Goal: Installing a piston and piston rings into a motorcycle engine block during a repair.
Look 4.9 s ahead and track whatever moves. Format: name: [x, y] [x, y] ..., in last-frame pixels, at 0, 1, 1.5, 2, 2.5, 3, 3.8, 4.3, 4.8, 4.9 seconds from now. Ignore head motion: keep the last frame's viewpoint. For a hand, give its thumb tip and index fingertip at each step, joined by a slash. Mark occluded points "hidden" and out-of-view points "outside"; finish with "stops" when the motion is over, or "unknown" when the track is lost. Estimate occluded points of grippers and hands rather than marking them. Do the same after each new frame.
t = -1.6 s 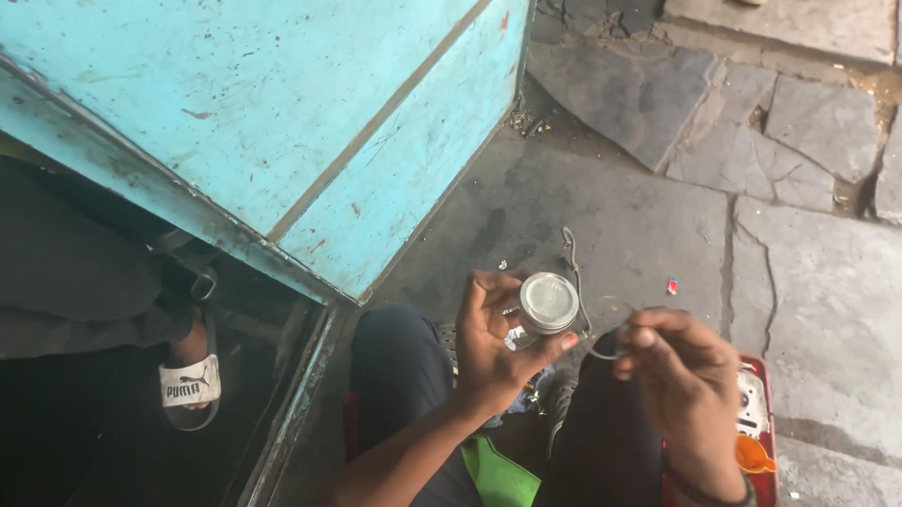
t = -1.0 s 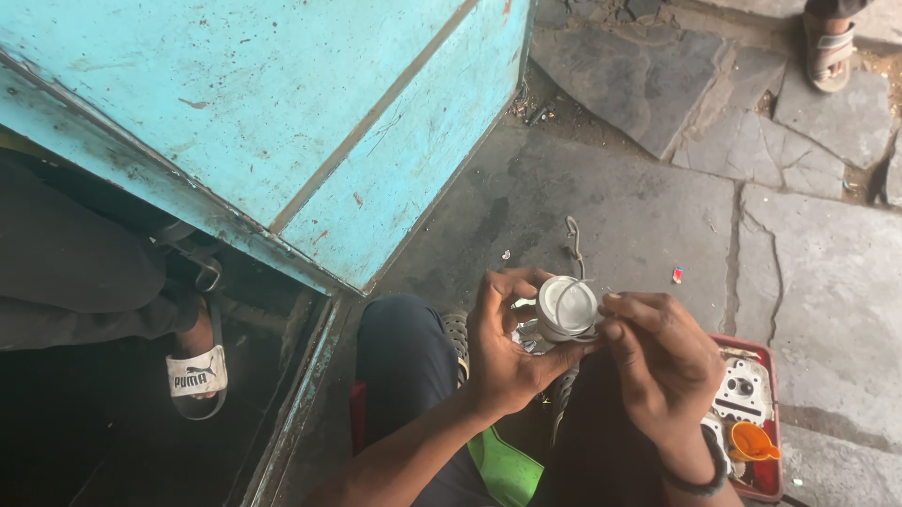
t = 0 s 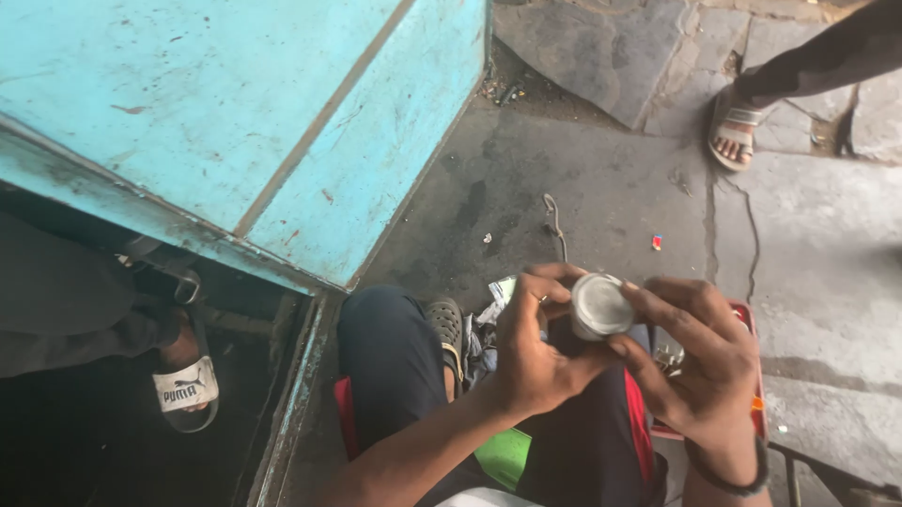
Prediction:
silver piston: [602, 306] [605, 321] [604, 319] [607, 322] [607, 314] [609, 305] [619, 315] [609, 342] [593, 351] [591, 351]
thin metal piston ring: [603, 304] [606, 321] [605, 319] [607, 321] [607, 312] [609, 304] [619, 314] hidden hidden hidden
left hand: [625, 351]/[566, 295] [583, 335]/[613, 295] [579, 338]/[604, 295] [583, 336]/[605, 294] [587, 325]/[608, 286] [582, 315]/[608, 277] [597, 329]/[621, 286] [591, 366]/[609, 311] [577, 373]/[597, 326] [574, 371]/[592, 327]
right hand: [611, 339]/[633, 285] [610, 351]/[624, 306] [614, 350]/[616, 298] [611, 355]/[625, 304] [616, 350]/[625, 297] [616, 335]/[631, 289] [627, 361]/[634, 301] [614, 364]/[613, 324] [606, 367]/[603, 333] [606, 366]/[603, 332]

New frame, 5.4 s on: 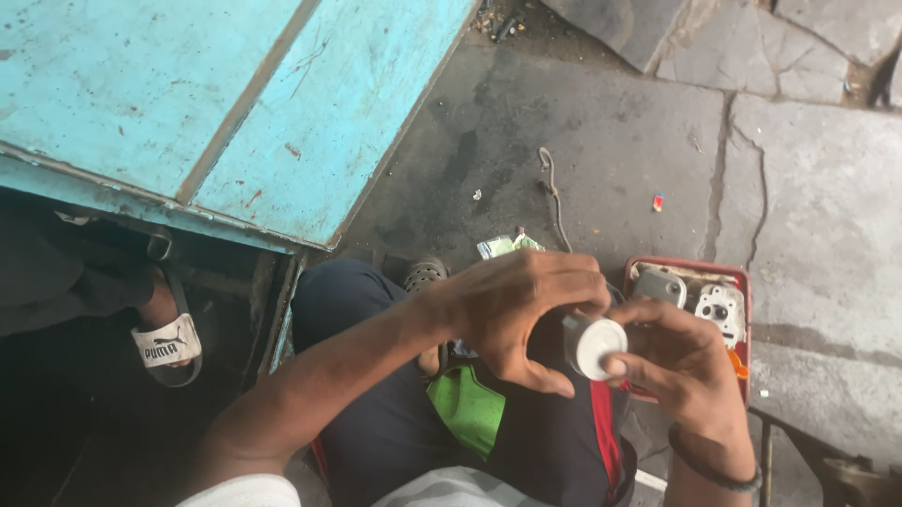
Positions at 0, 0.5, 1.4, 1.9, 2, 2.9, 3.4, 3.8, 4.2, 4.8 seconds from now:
silver piston: [596, 348] [595, 367] [592, 333] [494, 219] [480, 212] [460, 192] [478, 222] [483, 233] [490, 243] [550, 299]
thin metal piston ring: hidden hidden hidden hidden hidden [568, 218] [596, 366] [616, 397] [650, 367] [648, 340]
left hand: [570, 388]/[589, 314] [587, 401]/[602, 338] [590, 370]/[604, 287] [512, 250]/[484, 145] [499, 243]/[463, 139] [480, 224]/[448, 127] [499, 255]/[466, 151] [505, 267]/[472, 162] [510, 279]/[478, 172] [552, 342]/[565, 227]
right hand: [610, 364]/[608, 326] [618, 381]/[613, 342] [616, 349]/[621, 294] [568, 234]/[565, 232] [544, 227]/[542, 226] [581, 217]/[581, 221] [646, 372]/[653, 365] [664, 407]/[677, 392] [658, 401]/[671, 391] [676, 350]/[680, 334]

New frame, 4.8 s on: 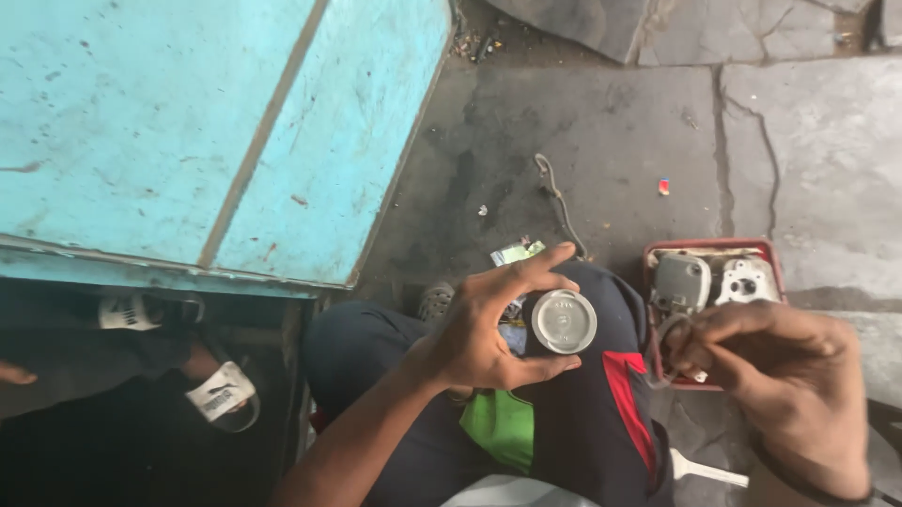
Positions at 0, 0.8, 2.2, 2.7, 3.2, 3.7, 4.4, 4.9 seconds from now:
silver piston: [562, 323] [572, 338] [589, 305] [583, 305] [573, 310] [575, 311] [573, 311] [573, 318]
thin metal piston ring: [669, 349] [643, 330] [594, 305] [586, 302] [575, 310] [579, 311] [575, 311] [573, 316]
left hand: [571, 365]/[567, 249] [548, 367]/[607, 266] [561, 340]/[617, 244] [571, 337]/[581, 276] [556, 339]/[571, 278] [558, 341]/[575, 278] [554, 343]/[567, 285] [552, 344]/[571, 288]
right hand: [700, 356]/[701, 340] [668, 321]/[668, 309] [618, 297]/[618, 274] [613, 295]/[608, 273] [605, 305]/[601, 280] [605, 298]/[601, 273] [592, 341]/[583, 287] [589, 353]/[589, 292]

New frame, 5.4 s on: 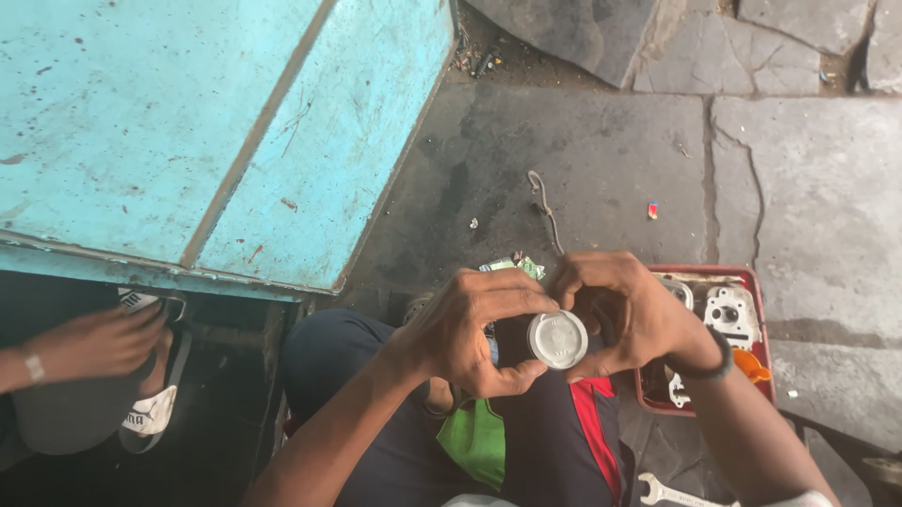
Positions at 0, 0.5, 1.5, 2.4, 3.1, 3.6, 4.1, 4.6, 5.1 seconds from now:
silver piston: [558, 338] [553, 347] [539, 339] [536, 332] [532, 339] [507, 347] [535, 179] [493, 215] [537, 270]
green plastic stool: [474, 441] [474, 441] [474, 441] [474, 441] [474, 441] [474, 441] outside outside outside
left hand: [534, 366]/[553, 310] [530, 373]/[544, 327] [530, 376]/[530, 305] [536, 371]/[520, 306] [536, 384]/[529, 307] [511, 370]/[507, 308] [539, 206]/[551, 161] [490, 222]/[506, 211] [532, 295]/[559, 237]
right hand: [568, 375]/[569, 312] [557, 363]/[559, 324] [557, 379]/[556, 312] [545, 369]/[553, 300] [523, 366]/[583, 267] [699, 302]/[708, 291] outside outside outside

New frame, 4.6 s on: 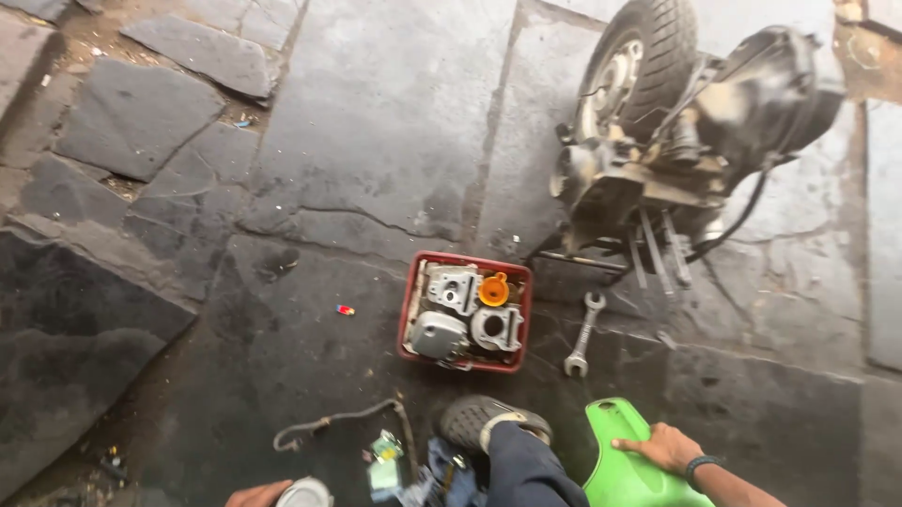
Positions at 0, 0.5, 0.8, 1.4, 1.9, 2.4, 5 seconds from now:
silver piston: [304, 496] outside outside [698, 506] [664, 447] [622, 432] [669, 401]
green plastic stool: [637, 465] outside [822, 475] [748, 467] [697, 462] [750, 446] [750, 446]
left hand: [312, 500]/[302, 477] outside outside [716, 503]/outside [679, 447]/[648, 447] [632, 428]/[608, 437] [679, 393]/[663, 403]
right hand: [615, 442]/[652, 451] [674, 472]/[712, 466] [702, 430]/[734, 413] unknown

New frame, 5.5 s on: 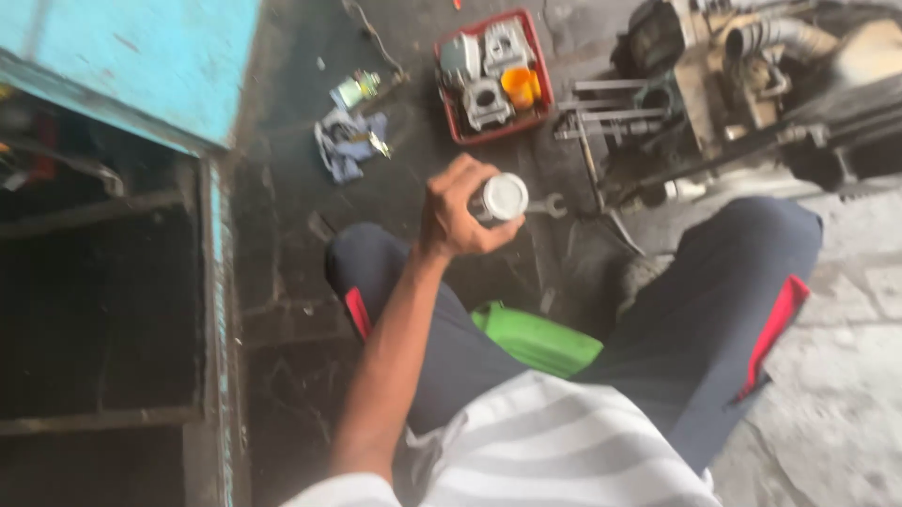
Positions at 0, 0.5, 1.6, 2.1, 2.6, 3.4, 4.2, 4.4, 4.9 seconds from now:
silver piston: [502, 199] [499, 201] [489, 236] [490, 223] [505, 232] [529, 227] [535, 210] [533, 212] [540, 207]
left hand: [518, 216]/[498, 184] [513, 221]/[491, 183] [486, 265]/[496, 214] [499, 248]/[489, 201] [511, 254]/[498, 197] [524, 273]/[509, 157] [533, 234]/[514, 159] [531, 234]/[513, 160] [545, 237]/[519, 157]

